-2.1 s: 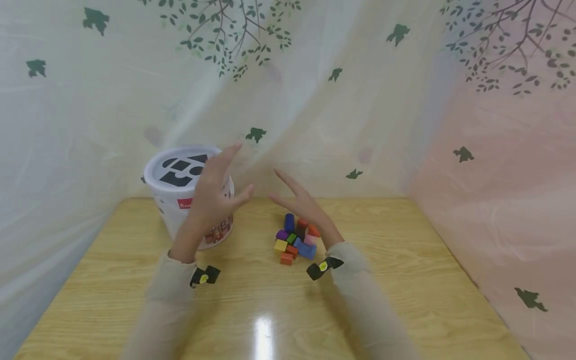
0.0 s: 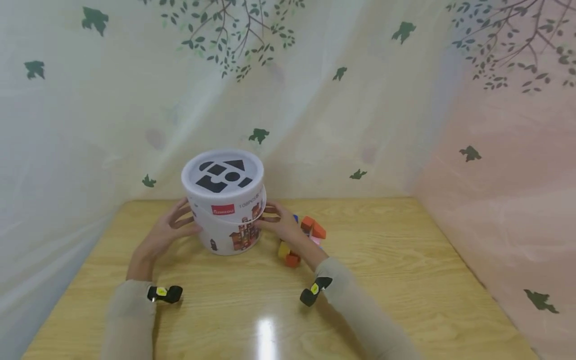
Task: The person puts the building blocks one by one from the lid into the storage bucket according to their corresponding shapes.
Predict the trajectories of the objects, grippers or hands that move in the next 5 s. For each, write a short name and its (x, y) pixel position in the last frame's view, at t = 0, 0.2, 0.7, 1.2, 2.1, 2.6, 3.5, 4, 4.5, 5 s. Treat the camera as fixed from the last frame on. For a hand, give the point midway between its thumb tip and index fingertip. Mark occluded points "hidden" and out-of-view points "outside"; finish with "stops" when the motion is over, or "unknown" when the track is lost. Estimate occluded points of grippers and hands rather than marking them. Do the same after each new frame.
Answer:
white shape-sorter bucket: (226, 203) (231, 203) (238, 205) stops
yellow cube block: (284, 249) (284, 249) (284, 249) (284, 249) (284, 249) (284, 249) (283, 249) (282, 249) (283, 239) (282, 204)
left hand: (197, 210) (203, 210) (210, 211) (210, 210) (214, 176) stops
right hand: (259, 211) (263, 213) (270, 217) (272, 217) (284, 240) (283, 247) (281, 252) (280, 252) (282, 240) (281, 205)

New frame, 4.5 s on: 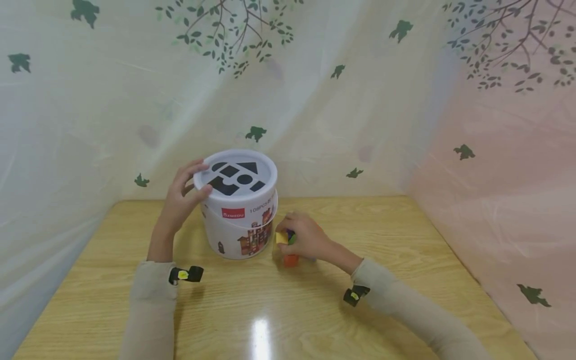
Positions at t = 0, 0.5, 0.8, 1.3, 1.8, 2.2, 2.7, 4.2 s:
yellow cube block: (282, 238) (282, 202) (267, 179) (242, 162) (232, 161) (230, 164) (229, 165) hidden
right hand: (280, 240) (280, 204) (266, 178) (240, 160) (230, 158) (228, 161) (226, 162) (261, 167)

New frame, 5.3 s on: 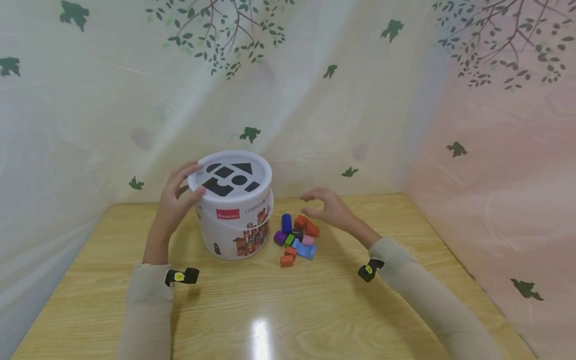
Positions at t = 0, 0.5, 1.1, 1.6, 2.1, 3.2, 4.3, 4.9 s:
red-orange triangular block: (312, 229) (312, 229) (312, 229) (310, 229) (309, 228) (309, 231) (283, 164) (249, 154)
right hand: (302, 205) (310, 218) (313, 224) (309, 228) (308, 230) (310, 229) (282, 162) (249, 152)

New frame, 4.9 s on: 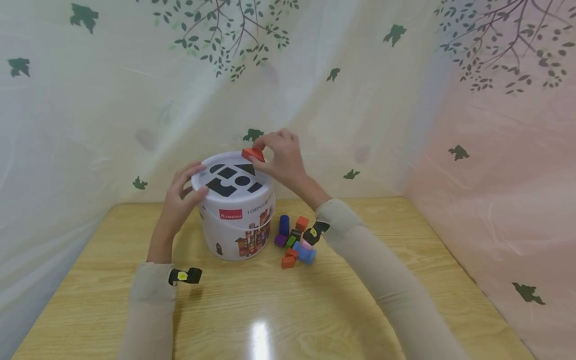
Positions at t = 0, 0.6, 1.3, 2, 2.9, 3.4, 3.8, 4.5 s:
right hand: (253, 153) (243, 159) (244, 160) (248, 160) (289, 183) (301, 211) (303, 219) (303, 223)

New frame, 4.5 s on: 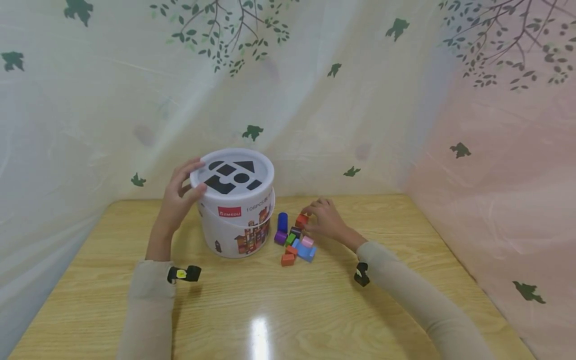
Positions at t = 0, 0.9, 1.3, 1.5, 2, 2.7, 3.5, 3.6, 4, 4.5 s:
orange cube block: (301, 220) (301, 217) (297, 200) (298, 190) (286, 157) (235, 157) (226, 162) (225, 164) (224, 165) hidden
right hand: (303, 221) (300, 219) (298, 200) (299, 190) (288, 157) (236, 156) (226, 161) stops

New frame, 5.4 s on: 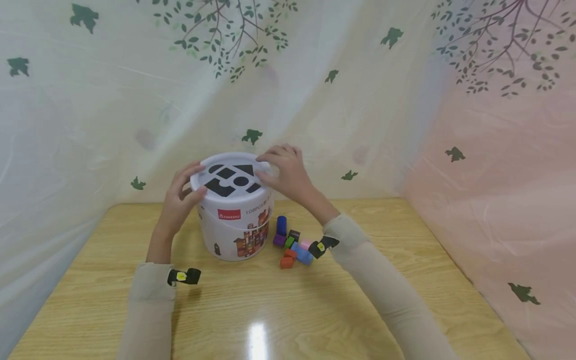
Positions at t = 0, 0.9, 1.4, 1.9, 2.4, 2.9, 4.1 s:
dark blue cylinder block: (281, 225) (281, 225) (281, 225) (281, 225) (279, 224) (278, 221) (280, 213)
right hand: (257, 167) (290, 195) (286, 215) (281, 223) (282, 223) (277, 223) (279, 216)

